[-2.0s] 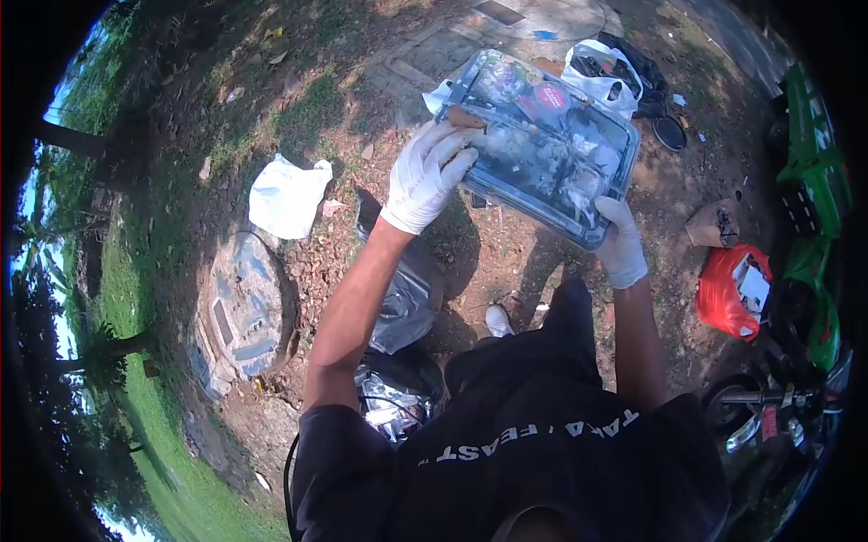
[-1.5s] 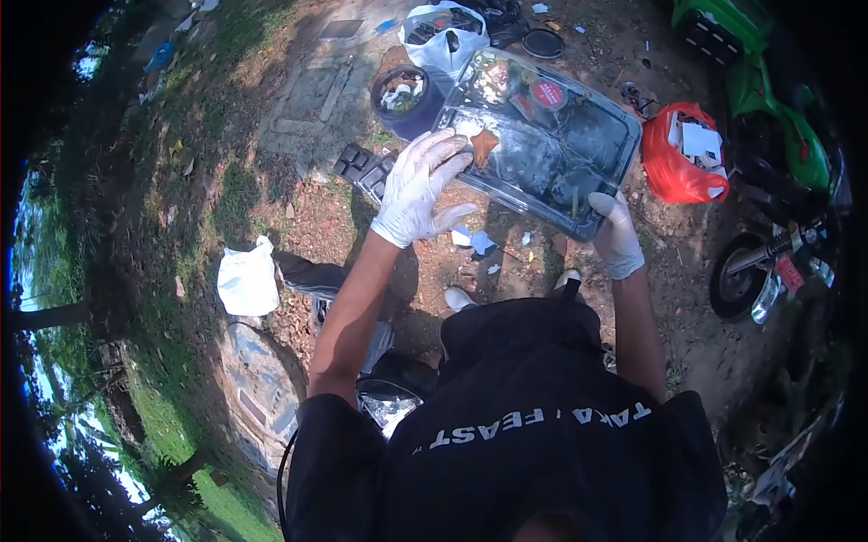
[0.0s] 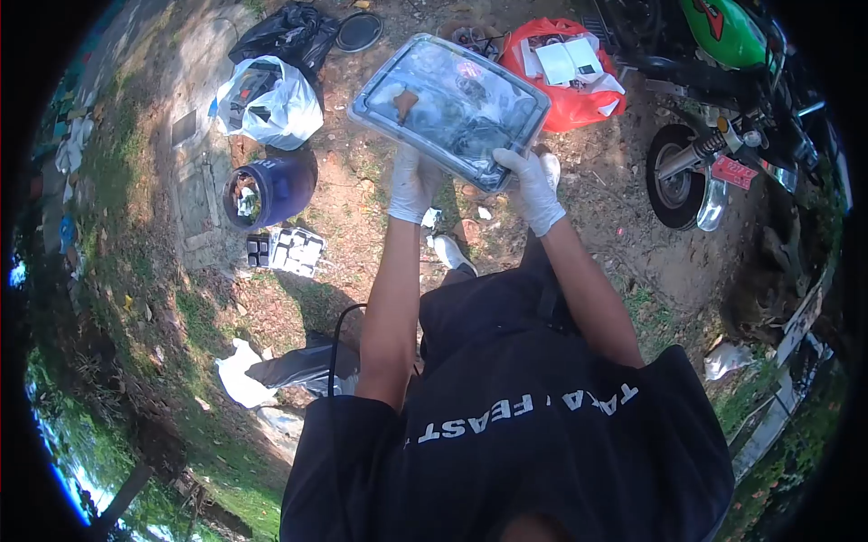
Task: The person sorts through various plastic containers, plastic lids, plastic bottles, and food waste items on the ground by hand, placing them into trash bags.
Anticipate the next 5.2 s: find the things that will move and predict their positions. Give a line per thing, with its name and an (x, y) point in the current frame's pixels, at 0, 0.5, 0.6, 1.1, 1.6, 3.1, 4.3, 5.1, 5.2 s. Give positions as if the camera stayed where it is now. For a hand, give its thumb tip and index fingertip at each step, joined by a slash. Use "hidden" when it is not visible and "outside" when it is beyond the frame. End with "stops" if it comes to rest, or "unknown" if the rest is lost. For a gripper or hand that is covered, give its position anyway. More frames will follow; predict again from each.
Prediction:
black compartment food tray: (450, 114) (466, 38) (437, 41) (308, 144) (290, 225) (183, 243) (153, 220) (147, 195) (146, 195)
clear plastic lid with red sticker: (450, 110) (464, 35) (434, 38) (303, 144) (286, 228) (180, 241) (152, 219) (125, 185) (125, 185)
left hand: (407, 144)/(427, 120) (434, 76)/(442, 61) (409, 81)/(413, 65) (301, 185)/(302, 170) (323, 262)/(312, 245) (205, 261)/(202, 252) (163, 221)/(163, 221) (151, 186)/(152, 187) (149, 186)/(150, 186)
right hand: (498, 150)/(489, 141) (521, 54)/(508, 53) (495, 53)/(483, 53) (363, 130)/(356, 127) (328, 189)/(311, 171) (216, 200)/(193, 208) (166, 212)/(162, 201) (134, 167)/(136, 165) (135, 169)/(136, 167)

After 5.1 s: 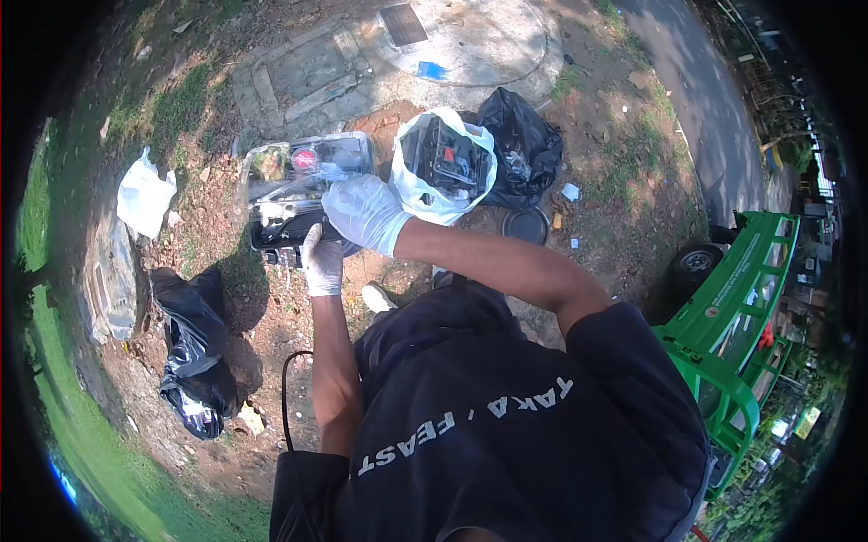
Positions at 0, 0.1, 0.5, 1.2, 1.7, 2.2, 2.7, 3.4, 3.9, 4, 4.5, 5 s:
black compartment food tray: (301, 211) (300, 211) (279, 206) (269, 232) (275, 229) (330, 253) (338, 252) (336, 256) (338, 259) (338, 258) (340, 252) (337, 251)
clear plastic lid with red sticker: (306, 183) (306, 187) (277, 193) (242, 217) (241, 220) (307, 231) (319, 226) (325, 229) stops
left hand: (317, 227)/(314, 206) (316, 226)/(315, 205) (287, 234)/(285, 209) (265, 251)/(264, 229) (267, 248)/(266, 224) (320, 262)/(318, 253) (331, 262)/(332, 256) (325, 264)/(327, 258) (322, 266)/(323, 261) (320, 265)/(323, 261) (326, 261)/(327, 253) (324, 255)/(325, 250)
right hand: (341, 210)/(346, 207) (338, 213)/(342, 210) (318, 211)/(320, 206) (292, 194)/(291, 190) (299, 199)/(294, 195) (341, 223)/(338, 222) (343, 227)/(343, 226) (351, 228)/(349, 208) (360, 213)/(360, 210) (361, 210)/(360, 207) (349, 224)/(362, 224) (349, 231)/(355, 233)

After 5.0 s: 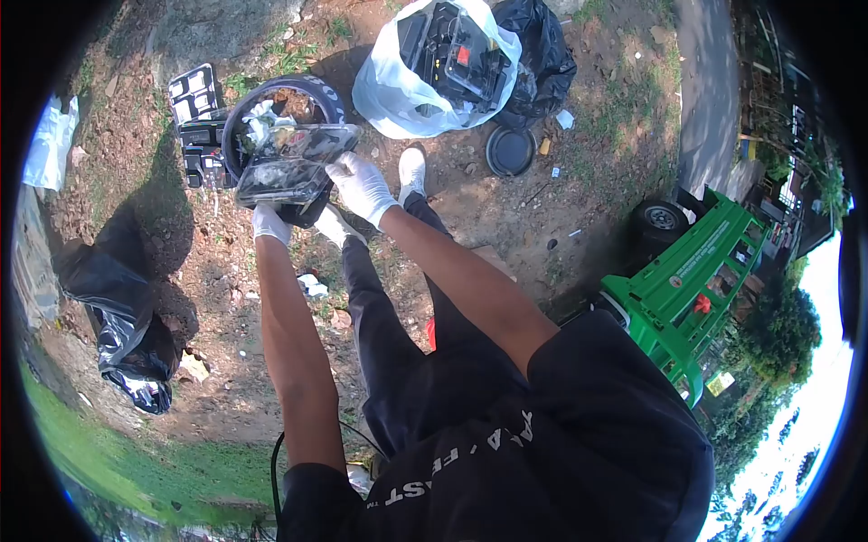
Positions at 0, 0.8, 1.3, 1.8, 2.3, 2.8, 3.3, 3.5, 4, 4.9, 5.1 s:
left hand: (276, 196)/(277, 186) (267, 195)/(276, 187) (267, 185)/(280, 180) (277, 194)/(291, 183) (281, 197)/(292, 187) (284, 194)/(296, 183) (285, 189)/(300, 181) (287, 187)/(303, 178) (286, 184)/(300, 174) (301, 187)/(312, 179) (294, 188)/(310, 181)
right hand: (328, 171)/(335, 172) (335, 184)/(336, 180) (330, 181)/(326, 180) (330, 185)/(328, 189) (345, 170)/(345, 169) (331, 171)/(325, 162) (329, 154)/(326, 148) (333, 152)/(319, 152) (330, 145)/(316, 143) (341, 123)/(321, 122) (344, 128)/(324, 128)

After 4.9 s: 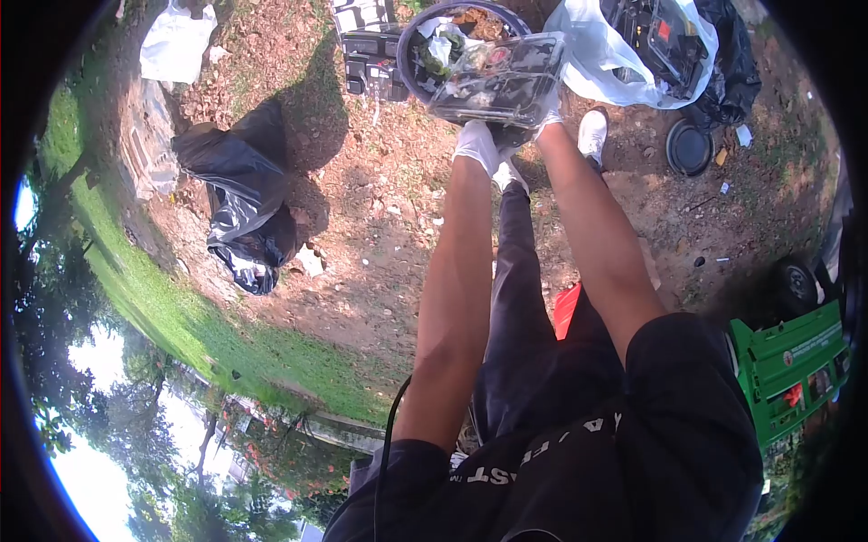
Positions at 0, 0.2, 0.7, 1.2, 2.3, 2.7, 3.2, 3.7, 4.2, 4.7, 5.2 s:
black compartment food tray: (498, 103) (497, 102) (484, 114) (509, 121) (433, 74) (458, 20) (466, 17) (455, 64) (444, 91) (390, 120) (369, 133)
clear plastic lid with red sticker: (499, 80) (498, 78) (496, 77) (477, 73) (476, 16) (519, 15) (539, 11) (520, 18) (468, 44) (376, 114) (357, 125)
left hand: (491, 114)/(503, 109) (482, 112)/(501, 110) (471, 128)/(484, 124) (472, 131)/(476, 130) (415, 76)/(406, 75) (468, 52)/(467, 45) (472, 52)/(472, 47) (433, 67)/(425, 62) (417, 87)/(405, 85) (354, 140)/(369, 120) (346, 148)/(353, 137)
right hand: (542, 60)/(518, 54) (545, 66)/(522, 61) (555, 38)/(559, 34) (561, 28)/outside (550, 24)/(555, 20) (576, 44)/(576, 38) (602, 55)/(606, 54) (577, 41)/(590, 41) (522, 67)/(532, 62) (438, 126)/(416, 116) (411, 145)/(396, 142)

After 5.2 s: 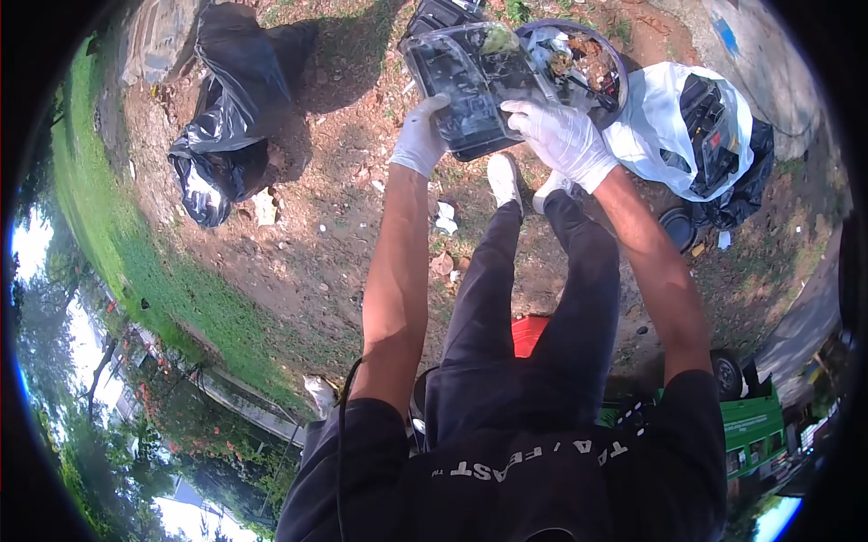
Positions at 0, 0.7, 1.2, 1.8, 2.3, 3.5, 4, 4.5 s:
black compartment food tray: (475, 95) (444, 86) (420, 105) (420, 106) (421, 113) (284, 181) (222, 200) (177, 216)
clear plastic lid with red sticker: (476, 80) (438, 79) (411, 99) (411, 102) (412, 109) (278, 179) (218, 200) (174, 216)
black plastic spoon: hidden (594, 91) (580, 82) (592, 72) (573, 65) hidden hidden outside
left hand: (445, 95)/(451, 88) (418, 101)/(426, 100) (398, 123)/(400, 121) (398, 123)/(399, 122) (398, 137)/(402, 133) (281, 207)/(281, 200) (214, 221)/(221, 213) (176, 224)/(177, 224)
right hand: (528, 131)/(514, 119) (617, 85)/(613, 89) (589, 94)/(593, 88) (596, 87)/(601, 81) (578, 82)/(592, 83) (589, 95)/(591, 96) (570, 71)/(593, 71) (329, 8)/outside

